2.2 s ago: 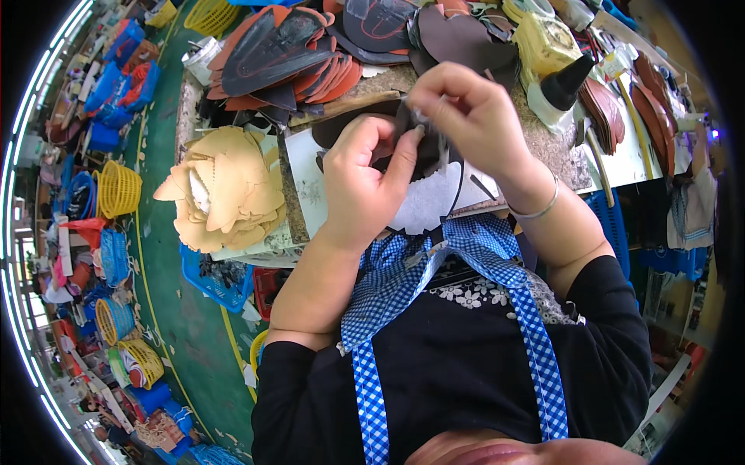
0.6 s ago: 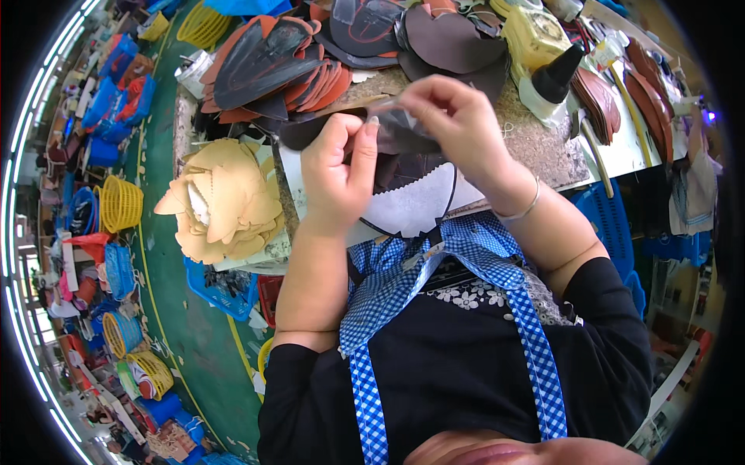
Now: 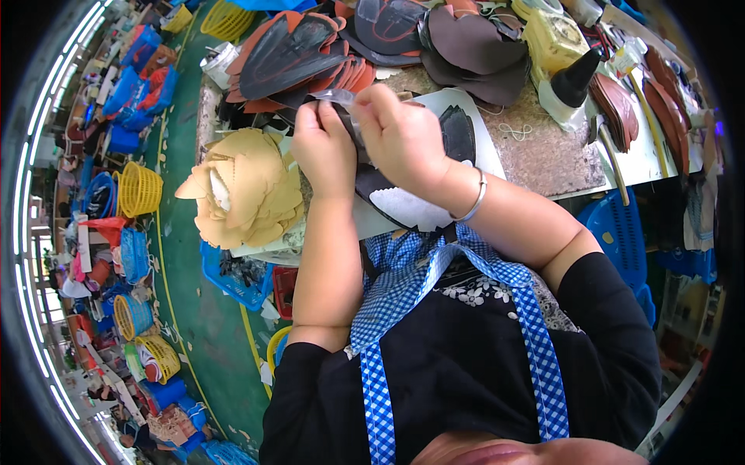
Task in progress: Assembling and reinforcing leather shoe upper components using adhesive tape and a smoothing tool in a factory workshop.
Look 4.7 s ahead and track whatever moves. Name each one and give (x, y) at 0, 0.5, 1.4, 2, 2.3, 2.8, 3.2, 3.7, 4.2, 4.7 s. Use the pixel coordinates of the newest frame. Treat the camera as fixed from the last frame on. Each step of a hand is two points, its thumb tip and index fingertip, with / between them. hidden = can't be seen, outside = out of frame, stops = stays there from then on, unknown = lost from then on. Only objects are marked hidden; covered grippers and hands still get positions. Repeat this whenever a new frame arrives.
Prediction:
dark brown fabric lining: (349, 128) (361, 150) (446, 142) (434, 168) (430, 213) (414, 176) (422, 174) (418, 162) (447, 200) hidden
clear plastic backing film: (338, 99) (511, 173) (510, 230) (510, 230) (510, 230) (510, 230) (510, 230) hidden hidden hidden
black and orange leather shoe upper: (289, 56) (289, 56) (289, 56) (289, 56) (289, 56) (289, 56) (289, 56) (289, 56) (369, 101) (405, 170)
left hand: (322, 98)/(331, 107) (290, 106)/(312, 100) (366, 174)/(384, 169) (365, 173)/(367, 162) (386, 214)/(382, 202) (368, 175)/(347, 169) (396, 187)/(383, 156) (414, 197)/(388, 142) (420, 169)/(425, 151) (254, 194)/(229, 187)
right hand: (360, 110)/(367, 102) (550, 162)/(545, 161) (496, 90)/(446, 91) (500, 148)/(463, 120) (480, 226)/(462, 178) (446, 171)/(426, 138) (443, 170)/(418, 131) (446, 171)/(437, 160) (466, 122)/(448, 113) (442, 192)/(431, 172)

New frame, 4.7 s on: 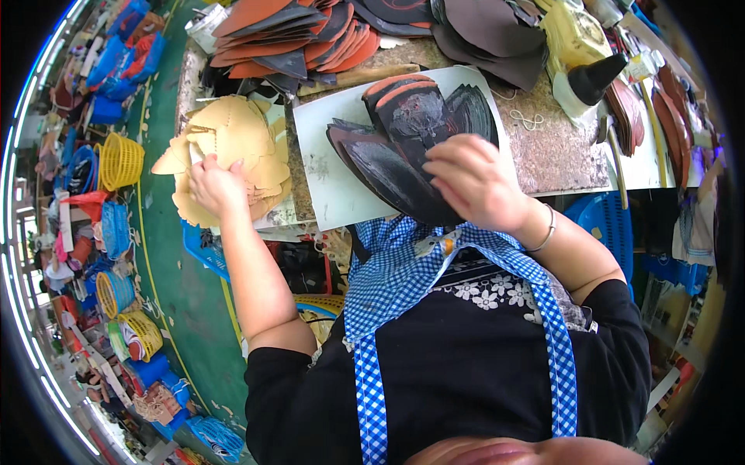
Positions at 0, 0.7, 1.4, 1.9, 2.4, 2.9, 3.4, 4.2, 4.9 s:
black and orange leather shoe upper: (413, 151) (419, 132) stops
white serrated reinforcement piece: hidden (238, 150) (249, 151) (189, 195) (436, 87) (454, 105) (438, 220) (451, 186) (449, 191)
tan backing paper: hidden (237, 149) (256, 148) (242, 163) (399, 95) (375, 106) (489, 190) (498, 205) (506, 218)
dark brown fabric lining: hidden hidden hidden hidden hidden hidden (499, 31) (499, 31) (481, 17)
left hand: (238, 166)/(211, 158) (232, 155)/(211, 155) (235, 140)/(248, 141) (282, 153)/(301, 143) (396, 141)/(402, 123) (424, 130)/(423, 129) (314, 163)/(322, 187) (397, 179)/(373, 156) (386, 158)/(364, 161)
right hand: (447, 178)/(440, 155) (464, 126)/(468, 105) (378, 186)/(351, 163) (355, 141)/(320, 119) (422, 137)/(413, 119) (440, 126)/(438, 115) (509, 189)/(480, 178) (458, 177)/(473, 162) (481, 41)/(489, 38)

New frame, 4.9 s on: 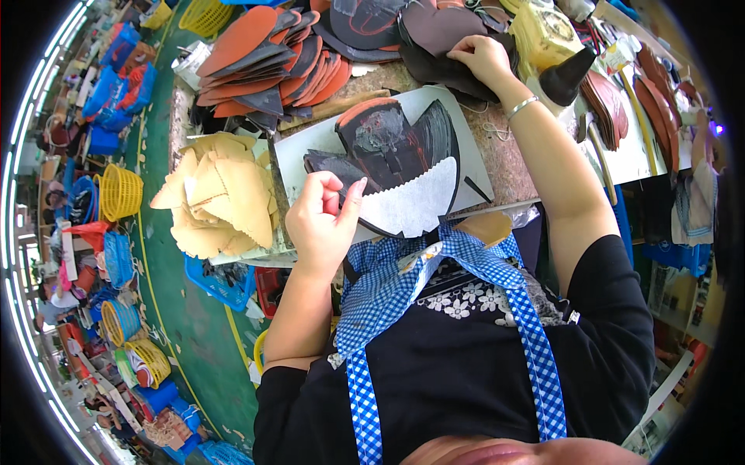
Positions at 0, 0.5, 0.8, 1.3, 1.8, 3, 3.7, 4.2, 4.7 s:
dark brown fabric lining: (445, 33) (387, 157) (386, 224) (280, 182) (318, 176) (341, 127) (336, 170) (325, 99) (435, 185)
clear plastic backing film: hidden hidden hidden hidden (353, 154) (343, 94) (462, 155) (521, 232) (521, 232)
left hand: (360, 185)/(340, 189) (410, 164)/(388, 127) (393, 184)/(370, 146) (351, 168)/(359, 151) (369, 178)/(372, 167) (313, 111)/(330, 103) (248, 133)/(269, 132) (334, 114)/(341, 117) (458, 277)/(435, 206)
right hand: (450, 55)/(458, 51) (411, 136)/(411, 120) (390, 157)/(386, 137) (376, 153)/(360, 139) (397, 174)/(383, 155) (351, 114)/(355, 114) (515, 136)/(510, 138) (550, 202)/(547, 187) (458, 115)/(420, 120)

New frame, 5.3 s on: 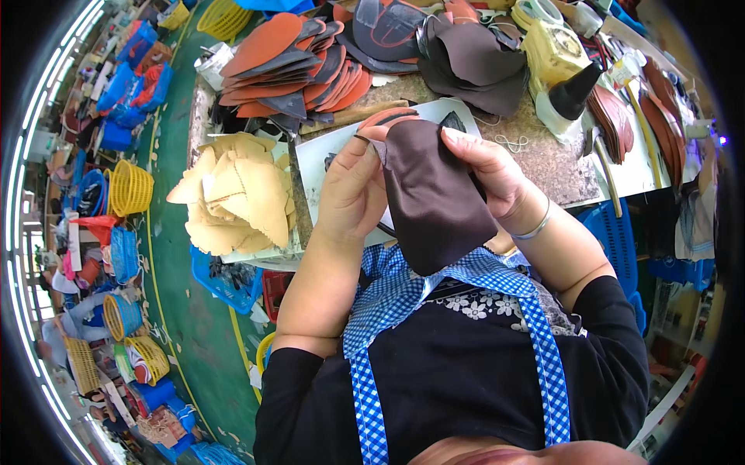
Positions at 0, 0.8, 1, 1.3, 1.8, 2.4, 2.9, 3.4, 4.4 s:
black and orange leather shoe upper: (263, 43) (263, 43) (263, 43) (263, 43) (263, 43) (263, 43) (268, 38) (264, 38) (406, 156)
dark brown fabric lining: (433, 195) (402, 186) (434, 209) (419, 194) (410, 180) (418, 172) (400, 177) (400, 177) hidden
left hand: (370, 141)/(397, 117) (304, 154)/(308, 148) (333, 214)/(335, 207) (350, 201)/(347, 198) (349, 183)/(343, 189) (430, 234)/(427, 180) (271, 48)/(249, 42) (279, 50)/(277, 53) (272, 206)/(244, 203)
right hand: (444, 133)/(415, 136) (458, 198)/(451, 127) (495, 224)/(479, 181) (466, 185)/(447, 152) (442, 159)/(421, 134) (462, 105)/(455, 68) (422, 220)/(408, 150) (323, 104)/(308, 70) (489, 189)/(481, 164)

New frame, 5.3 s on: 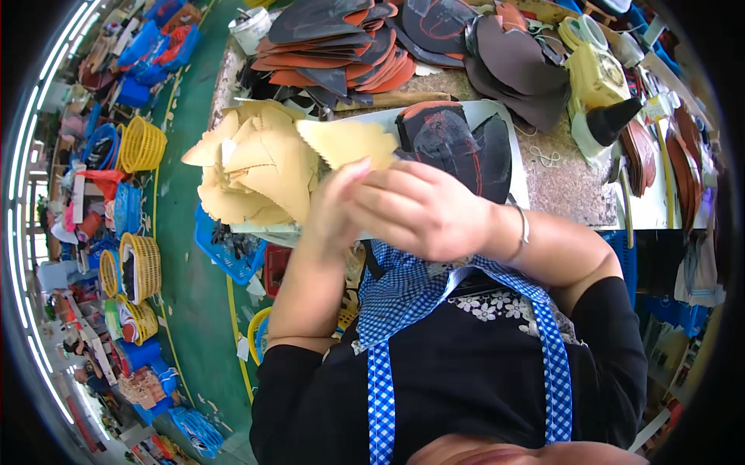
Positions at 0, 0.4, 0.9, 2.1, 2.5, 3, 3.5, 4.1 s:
white serrated reinforcement piece: (347, 143) (394, 110) (448, 139) (469, 203) (455, 203) (468, 193) (450, 222) (450, 222)
tan backing paper: (347, 143) (387, 112) (442, 131) (509, 246) stops
dark brown fabric lining: hidden hidden hidden (524, 70) (524, 70) (512, 48) (488, 177) (395, 157)
left hand: (326, 150)/(361, 148) (423, 142)/(418, 137) (450, 160)/(439, 148) (434, 202)/(418, 168) (423, 198)/(394, 173) (463, 219)/(461, 204) (462, 169)/(468, 152) (435, 161)/(444, 137)
right hand: (402, 230)/(372, 202) (440, 153)/(430, 130) (470, 133)/(465, 128) (490, 185)/(504, 186) (489, 188)/(515, 171) (507, 67)/(514, 68) (501, 176)/(512, 107) (451, 155)/(450, 138)

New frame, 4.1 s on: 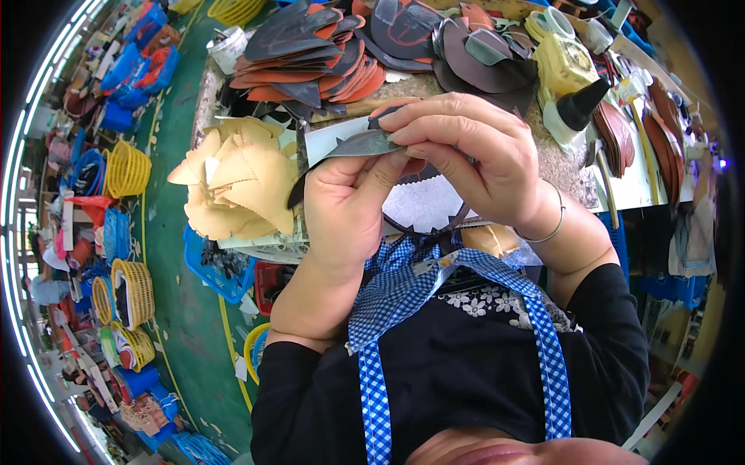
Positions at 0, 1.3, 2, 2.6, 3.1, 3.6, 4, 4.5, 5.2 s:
dark brown fabric lining: (355, 149) (433, 129) (375, 89) (402, 159) (448, 102) (465, 150) (430, 159) (415, 165) (422, 230)
clear plastic backing film: (367, 143) (432, 108) (339, 82) (504, 183) (529, 248) stops
left hand: (402, 156)/(410, 134) (437, 120)/(417, 131) (325, 90)/(332, 97) (296, 107)/(331, 102) (435, 114)/(441, 124) (427, 249)/(421, 222) (379, 193)/(396, 131) (363, 158)/(358, 139) (363, 214)/(360, 200)
right hand: (416, 148)/(412, 132) (439, 102)/(439, 97) (359, 110)/(363, 103) (551, 177)/(544, 179) (554, 206)/(543, 184) (516, 127)/(446, 113) (475, 142)/(435, 120) (510, 119)/(443, 128) (478, 220)/(470, 155)

